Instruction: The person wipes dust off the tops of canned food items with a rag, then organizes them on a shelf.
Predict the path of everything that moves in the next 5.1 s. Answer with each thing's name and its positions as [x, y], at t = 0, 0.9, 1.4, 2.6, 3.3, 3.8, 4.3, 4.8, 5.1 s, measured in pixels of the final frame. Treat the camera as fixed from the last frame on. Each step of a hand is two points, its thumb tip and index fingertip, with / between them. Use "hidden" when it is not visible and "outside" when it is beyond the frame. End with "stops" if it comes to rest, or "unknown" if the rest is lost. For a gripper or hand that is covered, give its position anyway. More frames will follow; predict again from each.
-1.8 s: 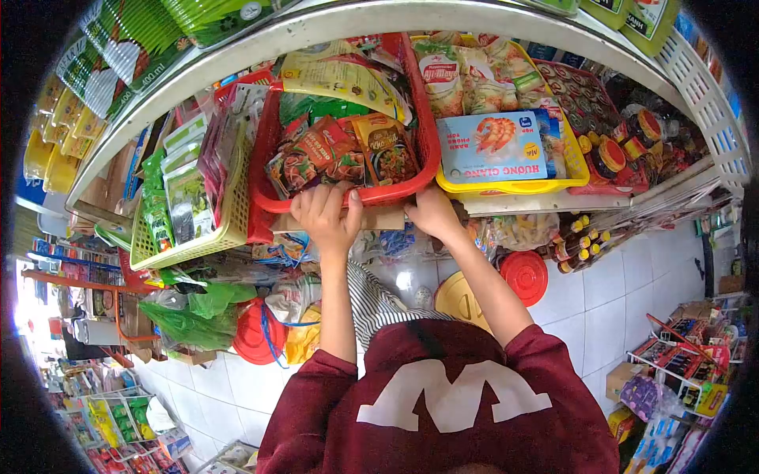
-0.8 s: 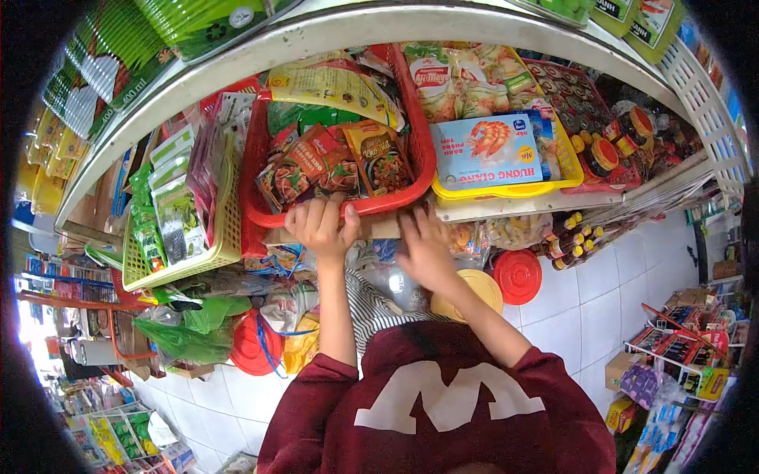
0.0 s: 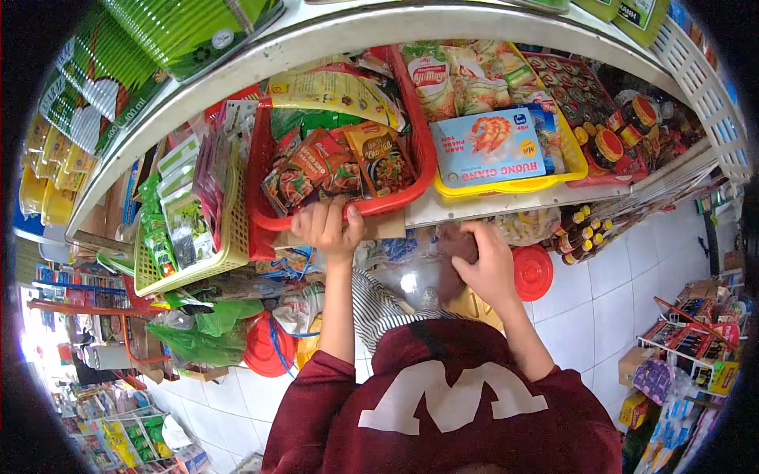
brown cleaning rag: [454, 255] [606, 220] [536, 260] [573, 228] [543, 174] [455, 192] [562, 185] [547, 196] [537, 194]
right hand: [457, 258]/[463, 228] [602, 227]/[606, 218] [555, 254]/[559, 245] [594, 152]/[606, 139] [550, 200]/[552, 183] [467, 218]/[474, 186] [571, 193]/[585, 171] [560, 200]/[569, 174] [545, 199]/[556, 178]

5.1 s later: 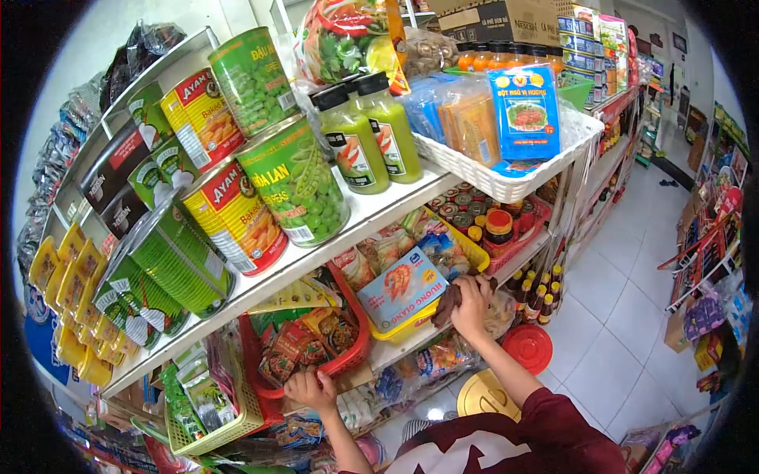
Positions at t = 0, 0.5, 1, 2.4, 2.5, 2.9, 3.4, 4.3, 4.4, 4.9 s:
brown cleaning rag: [449, 302] [448, 308] [409, 353] [411, 420] [438, 430] outside outside [679, 292] [679, 277] [660, 197]
left hand: [317, 371]/[312, 370] [316, 372]/[310, 370] [317, 368]/[313, 369] [314, 368]/[313, 369] [314, 367]/[311, 367] [459, 416]/[454, 405] [643, 458]/[647, 450] [671, 288]/[672, 286] [672, 275]/[673, 274] [659, 193]/[656, 194]
right hand: [459, 301]/[456, 283] [459, 305]/[458, 283] [414, 365]/[410, 345] [424, 427]/[427, 413] [439, 445]/[445, 432] outside outside [686, 300]/[685, 307] [686, 281]/[688, 290] [660, 193]/[654, 194]

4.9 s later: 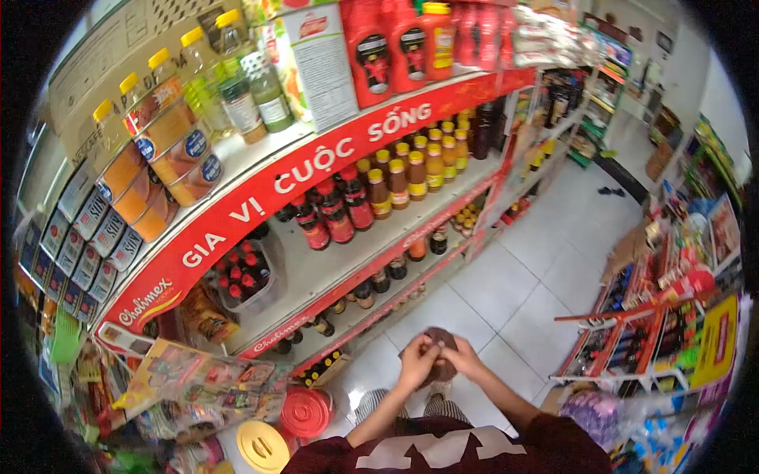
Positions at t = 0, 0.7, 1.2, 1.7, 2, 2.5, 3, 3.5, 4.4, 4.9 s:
brown cleaning rag: [440, 353] [371, 144] [439, 103] [452, 115] [500, 108] [516, 104] [390, 130] [176, 266] [271, 382] [316, 453]
left hand: [438, 347]/[434, 343] [190, 289]/[189, 269] [187, 292]/[184, 277] [187, 289]/[182, 274] [184, 288]/[183, 272] [183, 285]/[192, 265] [192, 297]/[196, 279] [233, 343]/[220, 320] [305, 430]/[303, 422] outside/[353, 472]
right hand: [438, 349]/[433, 340] [320, 178]/[354, 139] [409, 117]/[432, 102] [448, 115]/[450, 112] [508, 88]/[507, 88] [527, 76]/[527, 78] [379, 155]/[384, 128] [197, 292]/[176, 277] [260, 354]/[258, 349] [313, 446]/[304, 449]

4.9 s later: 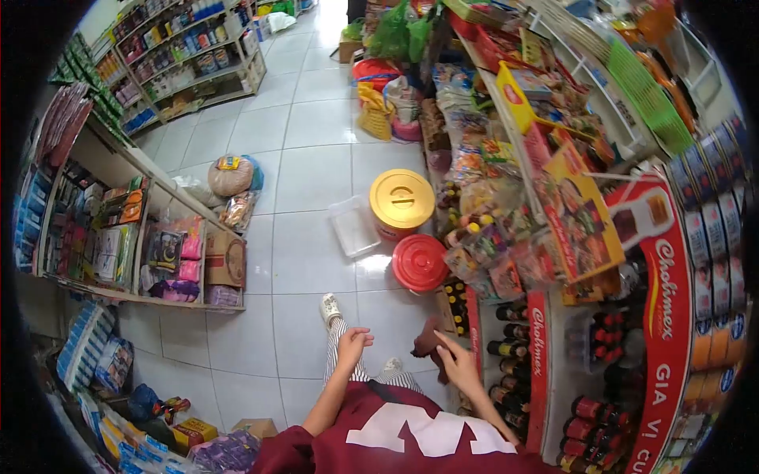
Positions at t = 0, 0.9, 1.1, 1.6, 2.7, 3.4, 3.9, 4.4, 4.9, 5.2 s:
brown cleaning rag: [431, 345] [354, 230] [346, 218] [325, 156] [382, 154] [427, 101] [475, 49] [465, 19] [446, 22] [432, 31]
green can of peas: hidden outside outside outside outside outside outside [469, 25] [467, 16] [463, 21]
left hand: [362, 334]/[367, 330] [240, 192]/[245, 193] [264, 148]/[270, 150] [270, 93]/[273, 96] [466, 20]/[470, 20] outside outside [458, 9]/[477, 7] [457, 3]/outside [452, 7]/[472, 5]
right hand: [441, 349]/[439, 333] [364, 279]/[365, 284] [345, 215]/[350, 217] [325, 156]/[333, 163] [391, 152]/[380, 164] [371, 150]/[367, 159] [465, 44]/[474, 53] [447, 13]/[480, 25] [455, 20]/[466, 34] [443, 31]/[452, 42]

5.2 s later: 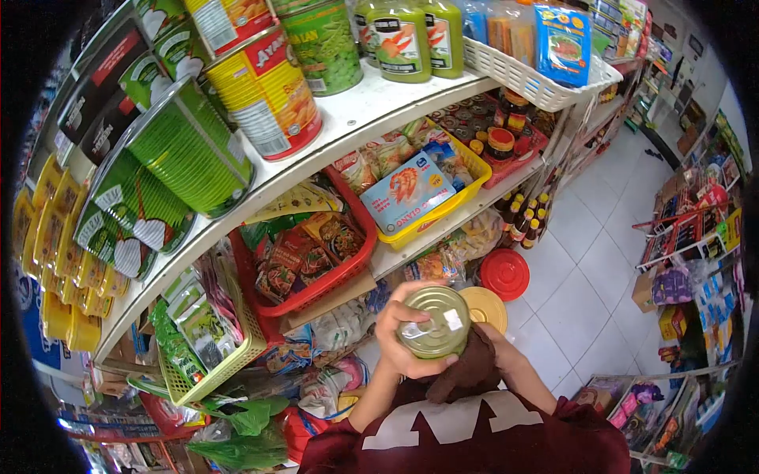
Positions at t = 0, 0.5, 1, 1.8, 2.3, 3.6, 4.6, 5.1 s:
brown cleaning rag: [467, 367] [463, 367] [482, 276] [435, 331] [445, 332] [453, 377] [438, 370] [498, 327]
green can of peas: [433, 322] [460, 322] [443, 333] [441, 351] [447, 360] [418, 349] [391, 350] [460, 335]
left hand: [456, 354]/[427, 312] [461, 337]/[439, 286] [460, 348]/[432, 297] [454, 358]/[430, 321] [464, 365]/[439, 323] [437, 362]/[399, 318] [373, 350]/[357, 320] [440, 344]/[428, 303]
right hand: [464, 348]/[451, 328] [460, 349]/[468, 296] [511, 261]/[505, 236] [453, 329]/[431, 316] [437, 325]/[432, 293] [443, 337]/[432, 316] [427, 327]/[401, 340] [488, 343]/[483, 320]

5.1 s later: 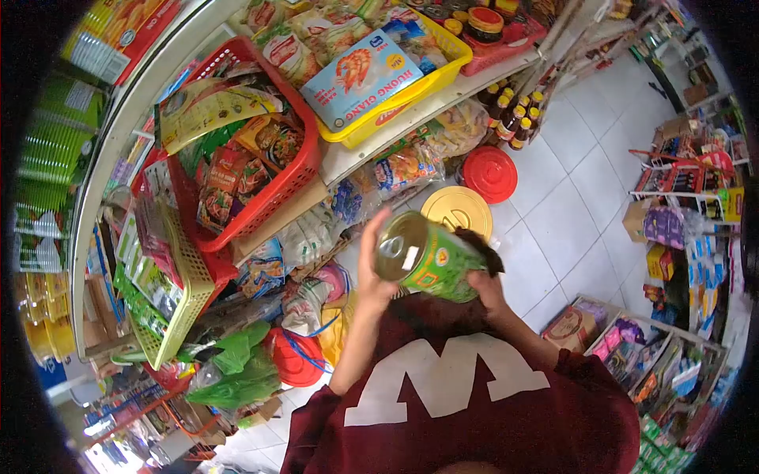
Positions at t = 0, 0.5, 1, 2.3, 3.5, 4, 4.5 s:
brown cleaning rag: [477, 251] [432, 278] [386, 307] [353, 264] [387, 263] [380, 246] [381, 220]
green can of peas: [429, 257] [372, 263] [305, 283] [221, 129] hidden [266, 107] [266, 107]
left hand: [394, 282]/[385, 218] [377, 280]/[368, 224] [336, 298]/[291, 249] [270, 120]/[208, 125] unknown
right hand: [463, 275]/[458, 240] [432, 287]/[423, 230] [374, 303]/[364, 231] [356, 249]/[346, 240] [376, 236]/[374, 237] [381, 216]/[377, 225] [383, 189]/[369, 197]

